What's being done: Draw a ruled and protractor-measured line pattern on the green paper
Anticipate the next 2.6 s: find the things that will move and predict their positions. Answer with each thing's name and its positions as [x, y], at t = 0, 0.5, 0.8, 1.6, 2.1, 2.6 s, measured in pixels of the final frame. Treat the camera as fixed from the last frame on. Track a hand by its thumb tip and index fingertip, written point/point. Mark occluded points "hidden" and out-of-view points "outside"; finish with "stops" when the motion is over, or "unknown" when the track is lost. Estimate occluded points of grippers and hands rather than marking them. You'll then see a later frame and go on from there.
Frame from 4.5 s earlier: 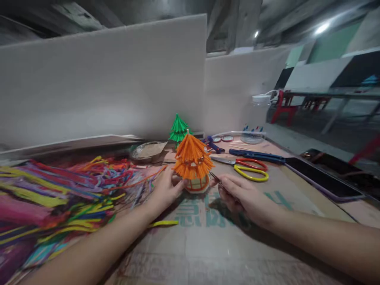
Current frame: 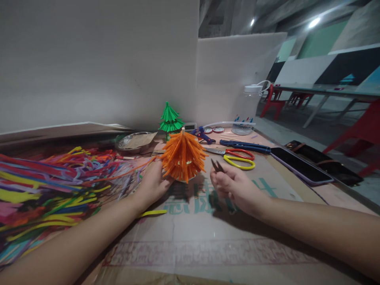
small dark thread snips: [218, 168] [217, 169] [219, 168] [210, 172] [206, 178] [206, 177]
right hand: [212, 172]/[210, 181] [206, 176]/[211, 184] [203, 176]/[211, 181] [212, 168]/[202, 183] [208, 175]/[203, 192] [208, 176]/[202, 190]

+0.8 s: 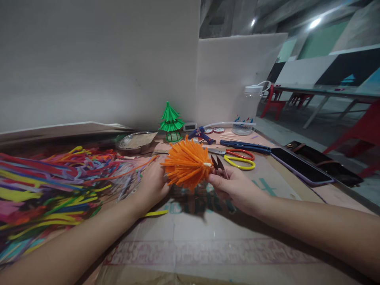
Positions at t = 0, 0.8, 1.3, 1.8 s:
orange pipe-cleaner pavilion: [186, 164] [183, 155] [182, 160] [183, 160]
small dark thread snips: [219, 168] [210, 172] [206, 178] [206, 177]
right hand: [204, 176]/[212, 181] [212, 168]/[203, 183] [208, 175]/[203, 192] [208, 176]/[203, 190]

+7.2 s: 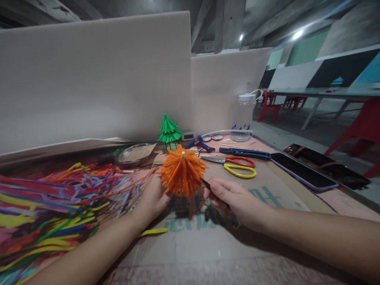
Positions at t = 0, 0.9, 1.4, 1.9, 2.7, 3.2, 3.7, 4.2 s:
small dark thread snips: [207, 184] [207, 185] [207, 185] [207, 181] [213, 172] [210, 177] stops
right hand: [208, 180]/[207, 199] [208, 180]/[205, 198] [209, 182]/[207, 198] [209, 179]/[204, 196] [217, 163]/[209, 180] [212, 172]/[205, 189] [212, 176]/[205, 193] [211, 176]/[205, 191]

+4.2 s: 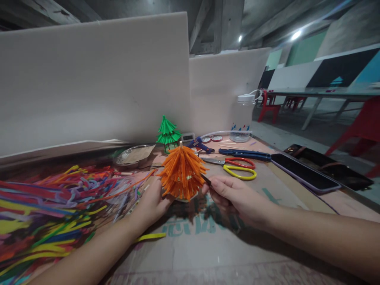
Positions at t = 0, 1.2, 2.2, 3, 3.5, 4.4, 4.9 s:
left hand: [178, 189]/[176, 177] [180, 187]/[178, 184] unknown

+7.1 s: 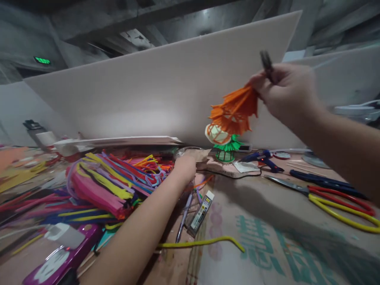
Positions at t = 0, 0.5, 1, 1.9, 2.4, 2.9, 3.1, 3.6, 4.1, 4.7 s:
orange pipe-cleaner pavilion: [232, 116] [200, 137] stops
small dark thread snips: [268, 66] [200, 114] [208, 127] [248, 197] [247, 197] [249, 197] [250, 198] [273, 187] [258, 189] [242, 188]
bunch of colorful pipe cleaners: [113, 182] [113, 182] [113, 182] [113, 182] [113, 182] [113, 182] [113, 182] [121, 176] [123, 174] [120, 175]
right hand: [252, 78]/[249, 86] [198, 119]/[201, 117] [204, 132]/[204, 130] [254, 203]/[249, 197] [249, 202]/[247, 196] [251, 204]/[248, 193] [255, 202]/[253, 197] [270, 192]/[259, 188] [253, 192]/[248, 187] [243, 189]/[236, 185]

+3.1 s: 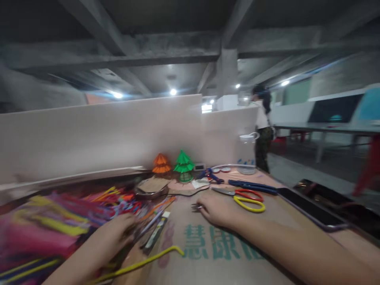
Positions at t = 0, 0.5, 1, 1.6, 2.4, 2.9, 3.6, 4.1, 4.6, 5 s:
small dark thread snips: [197, 207] [210, 195] [201, 199] [195, 201] hidden hidden [194, 201] stops
bunch of colorful pipe cleaners: [56, 222] [63, 221] [64, 220] [60, 221] [68, 219] [62, 237] [53, 235] [57, 231] [67, 219] [62, 224]
left hand: [128, 234]/[141, 223] [118, 219]/[119, 205] [115, 218]/[115, 207] [102, 206]/[102, 197] [115, 200]/[112, 192] [103, 233]/[107, 222] [75, 248]/[85, 229] [84, 215]/[81, 208] [97, 209]/[94, 198] [96, 208]/[92, 197]
right hand: [199, 209]/[199, 207] [207, 199]/[204, 198] [197, 202]/[197, 199] [195, 202]/[193, 200] unknown

